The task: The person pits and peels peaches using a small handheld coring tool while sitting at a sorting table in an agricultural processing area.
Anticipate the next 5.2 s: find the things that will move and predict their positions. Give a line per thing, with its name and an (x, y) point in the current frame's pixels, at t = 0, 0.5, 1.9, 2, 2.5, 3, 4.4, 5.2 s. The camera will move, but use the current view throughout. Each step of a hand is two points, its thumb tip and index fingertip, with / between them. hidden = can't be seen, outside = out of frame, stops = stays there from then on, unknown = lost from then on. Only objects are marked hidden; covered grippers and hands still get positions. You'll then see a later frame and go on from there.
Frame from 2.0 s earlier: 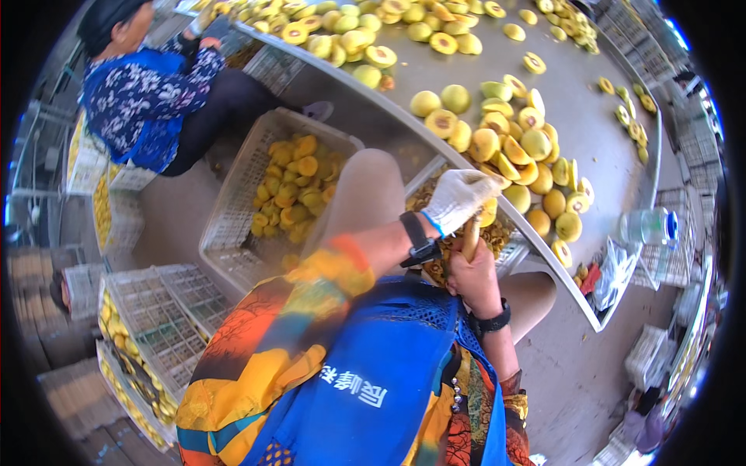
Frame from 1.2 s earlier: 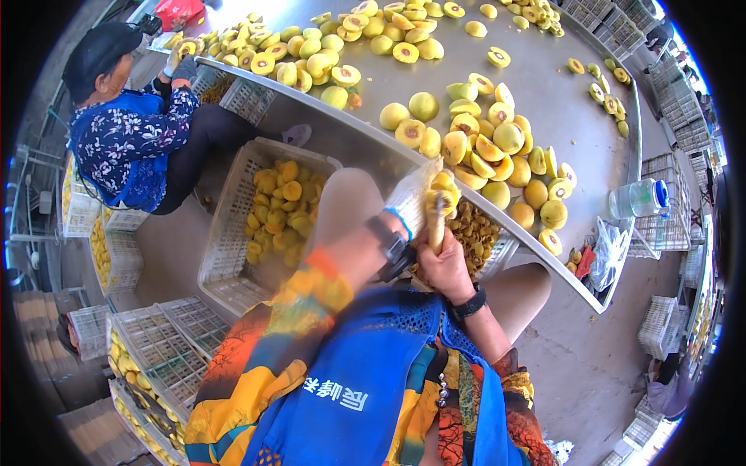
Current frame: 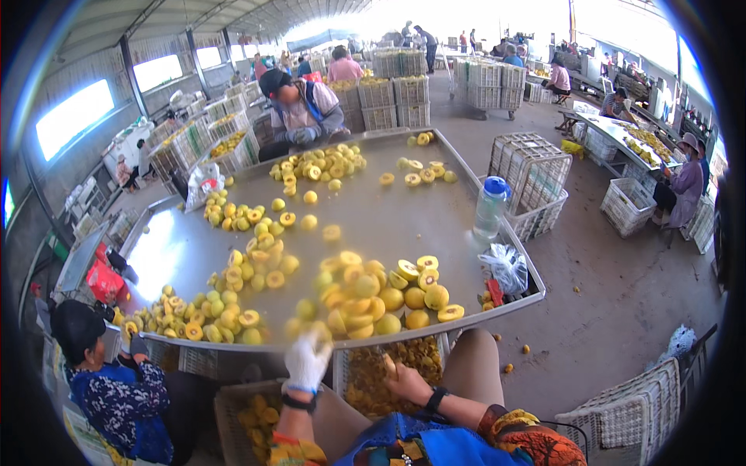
wooden-handled coring tool: (390, 366) (389, 374) (376, 372) (375, 369) (373, 372) (371, 373) (369, 381) (379, 387)
left hand: (331, 345)/(321, 334) (339, 321)/(326, 313) (346, 345)/(360, 343) (344, 340)/(360, 340) (351, 338)/(359, 337) (357, 341)/(365, 345) (350, 337)/(360, 345) (332, 336)/(320, 321)
right hand: (382, 383)/(393, 378) (386, 388)/(396, 380) (379, 389)/(386, 381) (377, 388)/(383, 378) (373, 388)/(375, 376) (376, 392)/(377, 390) (367, 400)/(364, 395) (384, 398)/(374, 378)

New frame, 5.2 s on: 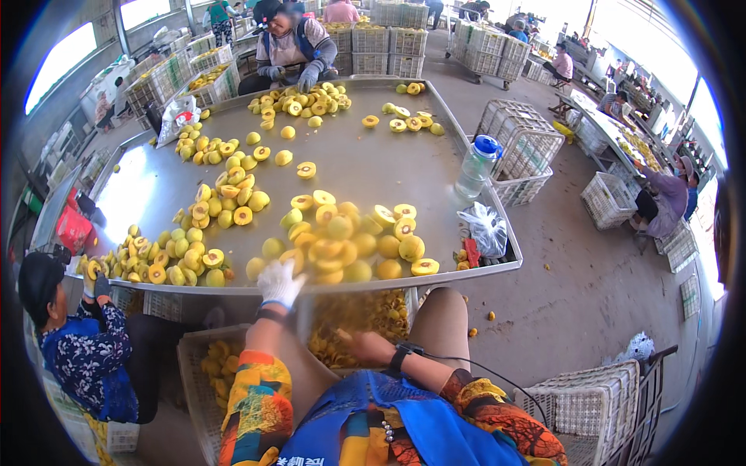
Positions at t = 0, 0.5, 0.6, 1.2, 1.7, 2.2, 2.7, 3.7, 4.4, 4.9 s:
wooden-handled coring tool: (346, 338) (349, 325) (350, 307) (350, 283) (353, 281) (333, 311) (337, 313) (340, 330) (335, 323) (348, 335)
yellow peach half: (291, 262) (291, 252) (289, 252) (330, 306) (332, 302) (317, 301) (323, 300) (333, 306) (331, 300) (225, 341)
left hand: (302, 279)/(291, 262) (296, 261)/(288, 245) (297, 262)/(287, 244) (301, 280)/(332, 277) (300, 280)/(333, 278) (291, 288)/(307, 280) (299, 293)/(312, 281) (325, 288)/(327, 287) (323, 279)/(328, 278) (219, 304)/(207, 303)
right hand: (351, 350)/(342, 328) (344, 345)/(351, 332) (343, 324)/(351, 306) (342, 301)/(341, 285) (337, 300)/(341, 278) (338, 330)/(341, 315) (342, 332)/(348, 323) (334, 349)/(336, 346) (336, 342)/(333, 339) (350, 346)/(356, 335)

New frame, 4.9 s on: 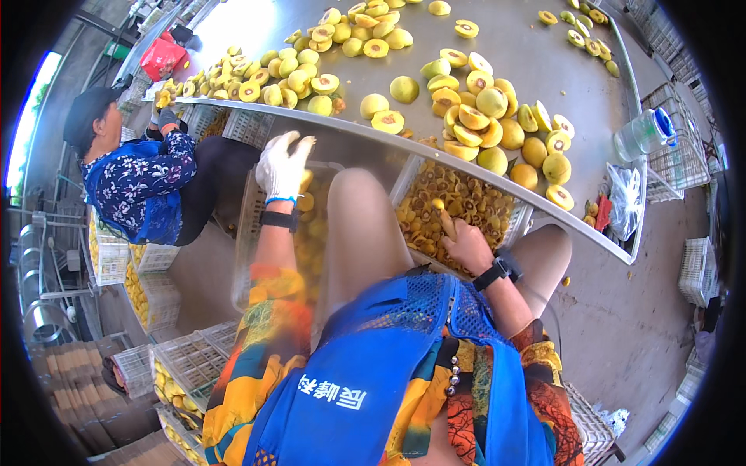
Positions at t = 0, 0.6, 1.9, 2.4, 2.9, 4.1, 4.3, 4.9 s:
wooden-handled coring tool: (448, 224) (476, 202) (439, 226) (435, 226) (440, 228) (455, 200) (424, 184) (427, 204)
yellow peach half: (388, 122) (416, 124) (436, 199) (440, 197) (419, 178) hidden hidden hidden
pale yellow peach half: (374, 107) (374, 107) (374, 107) (374, 107) (374, 107) (389, 111) (394, 155) (423, 174)
left hand: (312, 136)/(298, 131) (425, 140)/(420, 104) (433, 169)/(446, 182) (442, 171)/(447, 175) (407, 146)/(423, 159) (384, 118)/(388, 96) (393, 145)/(400, 135) (418, 155)/(426, 154)
right hand: (443, 238)/(455, 228) (457, 214)/(463, 202) (441, 243)/(452, 238) (422, 244)/(424, 241) (428, 261)/(424, 253) (443, 223)/(456, 210) (417, 204)/(432, 198) (429, 226)/(439, 218)

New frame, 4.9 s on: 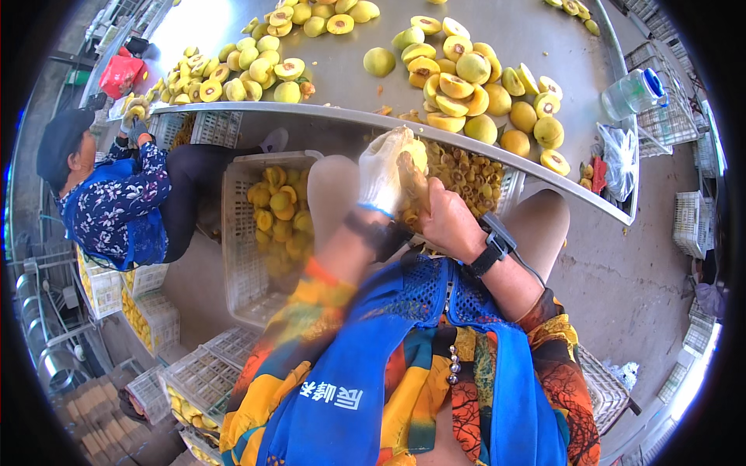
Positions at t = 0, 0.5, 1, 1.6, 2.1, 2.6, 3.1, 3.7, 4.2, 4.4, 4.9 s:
wooden-handled coring tool: (417, 184) (421, 174) (423, 188) (421, 201) (453, 196) (442, 156) (441, 171) (437, 184) (427, 194) stops
greenish-yellow peach half: (379, 62) (379, 62) (379, 62) (379, 62) (393, 64) (406, 135) (423, 153) (430, 158) stops
left hand: (403, 134)/(411, 131) (403, 125)/(409, 123) (410, 130)/(418, 129) (311, 98)/(296, 89) (394, 52)/(397, 49) (379, 99)/(412, 113) (411, 132)/(418, 120) (421, 124)/(431, 129) (427, 137)/(430, 137) (427, 136)/(430, 136) (433, 142)/(434, 139)
right hand: (423, 208)/(431, 198) (424, 203)/(432, 192) (413, 211)/(412, 202) (421, 225)/(428, 211) (446, 213)/(457, 201) (428, 174)/(441, 153) (432, 193)/(447, 180) (428, 204)/(440, 194) (420, 208)/(423, 200) (419, 209)/(417, 205) (420, 221)/(417, 211)

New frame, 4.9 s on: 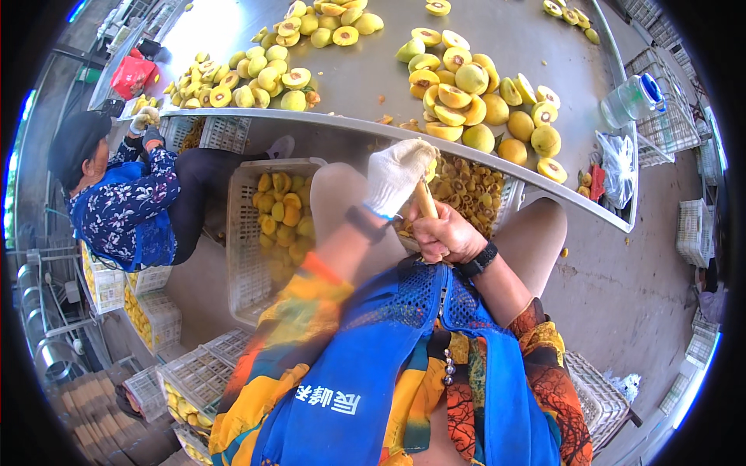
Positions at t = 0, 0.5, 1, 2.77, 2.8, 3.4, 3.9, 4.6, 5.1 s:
wooden-handled coring tool: (425, 200) (420, 194) (418, 199) (442, 161) (442, 163) (422, 188) (422, 201) (427, 212) (444, 209)
yellow peach half: (450, 115) (450, 115) (450, 115) (414, 159) (413, 158) (418, 159) (424, 167) (308, 158) hidden
yellow peach half: (431, 100) (431, 100) (431, 100) (431, 100) (431, 100) (431, 100) (431, 100) (431, 100) (453, 113)
left hand: (430, 149)/(431, 147) (412, 134)/(418, 137) (420, 136)/(427, 143) (393, 129)/(414, 132) (390, 130)/(413, 134) (401, 133)/(417, 137) (413, 134)/(432, 148) (297, 134)/(307, 136) (454, 118)/(443, 107)
right hand: (416, 226)/(413, 216) (409, 220)/(408, 211) (403, 226)/(401, 218) (424, 170)/(437, 156) (424, 175)/(440, 160) (423, 214)/(434, 205) (410, 224)/(411, 214) (430, 227)/(432, 215) (438, 228)/(448, 222)

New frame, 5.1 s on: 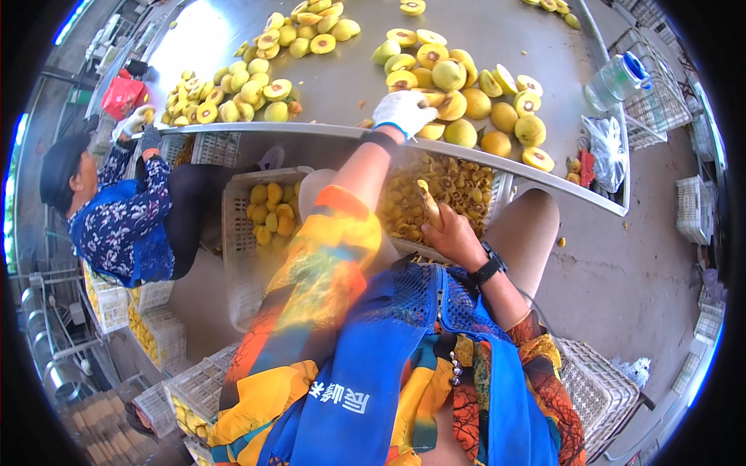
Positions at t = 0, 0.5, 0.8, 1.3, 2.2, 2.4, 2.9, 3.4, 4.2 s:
wooden-handled coring tool: (431, 207) (450, 171) (445, 179) (420, 199) (413, 205) (412, 199) (416, 204) (415, 210) (420, 212)
yellow peach half: (427, 110) (422, 162) (408, 175) (404, 175) (395, 180) (401, 174) (407, 173) (408, 174) hidden
left hand: (435, 115)/(424, 106) (424, 184)/(413, 139) (390, 157)/(409, 152) (392, 157)/(401, 147) (379, 146)/(404, 160) (379, 144)/(403, 149) (392, 154)/(410, 153) (400, 144)/(413, 158) (361, 108)/(345, 96)
right hand: (426, 227)/(437, 220) (434, 181)/(427, 173) (431, 189)/(445, 177) (418, 220)/(433, 214) (425, 228)/(432, 217) (420, 226)/(428, 215) (414, 227)/(425, 216) (408, 224)/(409, 221) (412, 226)/(425, 218)

